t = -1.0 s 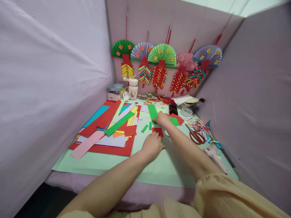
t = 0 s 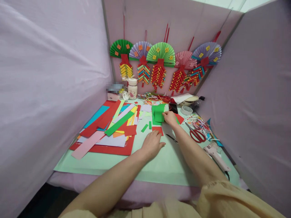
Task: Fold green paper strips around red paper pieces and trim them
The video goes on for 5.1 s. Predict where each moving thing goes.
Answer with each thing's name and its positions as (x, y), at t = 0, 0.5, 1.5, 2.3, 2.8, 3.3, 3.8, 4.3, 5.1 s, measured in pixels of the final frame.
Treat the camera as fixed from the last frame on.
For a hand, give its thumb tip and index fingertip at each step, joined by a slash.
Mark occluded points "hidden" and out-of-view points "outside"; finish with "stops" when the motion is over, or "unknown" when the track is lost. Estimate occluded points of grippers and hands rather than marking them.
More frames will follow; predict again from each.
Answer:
stack of green paper strips: (158, 114) (155, 123) hidden (158, 117) (158, 118) (159, 122) stops
left hand: (165, 144)/(162, 137) (153, 122)/(151, 118) unknown
right hand: (163, 113)/(164, 118) (160, 124)/(162, 128) (165, 128)/(165, 128) (162, 132)/(162, 130) (162, 131)/(164, 133) (163, 131)/(163, 133) (163, 129)/(165, 132) (163, 132)/(166, 133) (163, 133)/(165, 134)

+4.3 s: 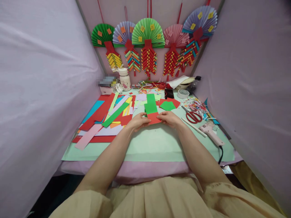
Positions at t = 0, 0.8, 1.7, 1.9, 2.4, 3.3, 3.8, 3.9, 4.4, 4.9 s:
stack of green paper strips: (151, 109) (150, 109) (150, 109) (151, 110) (156, 114) (157, 146) (157, 147) (157, 147) (156, 145) (156, 128)
small red paper rectangle: (154, 119) (154, 119) (152, 116) (153, 117) hidden hidden hidden hidden hidden (152, 134)
left hand: (152, 120)/(149, 114) (151, 118)/(147, 114) (150, 115)/(146, 115) (151, 116)/(148, 115) (148, 124)/(150, 123) (148, 131)/(150, 133) (148, 136)/(152, 134) (147, 136)/(152, 134) (147, 137)/(150, 134) (147, 131)/(148, 134)
right hand: (156, 117)/(159, 118) (155, 118)/(158, 119) (155, 115)/(158, 117) (156, 115)/(155, 114) (159, 123)/(158, 123) (158, 132)/(156, 134) (160, 135)/(156, 135) (160, 135)/(155, 135) (160, 133)/(155, 134) (158, 129)/(158, 133)

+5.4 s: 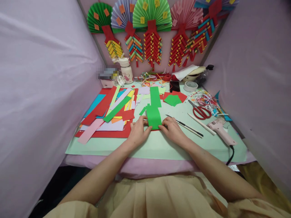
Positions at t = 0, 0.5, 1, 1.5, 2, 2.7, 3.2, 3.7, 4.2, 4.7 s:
stack of green paper strips: (154, 118) (153, 119) (154, 119) (154, 119) (154, 119) (154, 118) (154, 119) (155, 116) (161, 109) (163, 112)
left hand: (151, 127)/(149, 120) (151, 127)/(148, 118) (151, 128)/(149, 118) (151, 128)/(149, 118) (151, 128)/(149, 118) (150, 127)/(148, 118) (156, 129)/(154, 128) (153, 125)/(154, 126) (151, 113)/(151, 110) (151, 115)/(151, 116)
right hand: (159, 126)/(162, 129) (160, 126)/(162, 129) (161, 126)/(163, 129) (161, 126)/(163, 129) (161, 126)/(162, 129) (161, 126)/(163, 129) (163, 123)/(165, 125) (165, 122)/(165, 123) (155, 118)/(156, 116) (158, 115)/(159, 115)

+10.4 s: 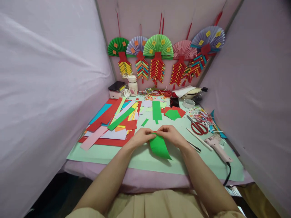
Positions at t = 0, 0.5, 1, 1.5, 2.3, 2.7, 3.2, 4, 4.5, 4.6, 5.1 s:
stack of green paper strips: (160, 147) (158, 151) (155, 146) (159, 152) (157, 148) (161, 143) (157, 136) (155, 138) stops
left hand: (156, 136)/(154, 138) (157, 132)/(156, 133) (154, 129)/(153, 131) (156, 133)/(156, 134) (153, 131)/(153, 134) (151, 127)/(150, 130) (156, 131)/(154, 134) (150, 144)/(153, 146) (151, 141)/(150, 145) stops
right hand: (156, 133)/(158, 134) (158, 133)/(158, 134) (166, 130)/(165, 131) (160, 134)/(159, 135) (164, 132)/(163, 133) (162, 128)/(164, 130) (160, 131)/(159, 130) (162, 144)/(159, 145) (160, 139)/(162, 144) stops

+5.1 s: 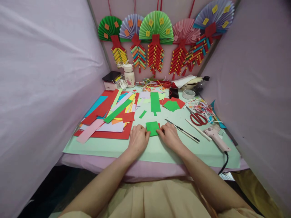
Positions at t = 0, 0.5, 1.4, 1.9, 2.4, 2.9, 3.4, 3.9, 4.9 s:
stack of green paper strips: (152, 128) (152, 129) (156, 126) (156, 117) (156, 119) (157, 119) (158, 119) stops
left hand: (149, 132)/(147, 136) (148, 133)/(147, 134) (151, 129)/(156, 125) (157, 118)/(157, 113) (157, 122)/(157, 116) (158, 120)/(161, 117) (157, 118)/(160, 118) (157, 119)/(160, 118) (157, 118)/(157, 121)
right hand: (157, 129)/(161, 133) (157, 130)/(161, 134) (166, 123)/(166, 125) (160, 113)/(161, 114) (160, 117)/(160, 118) (160, 116)/(161, 117) (161, 115)/(162, 116) stops

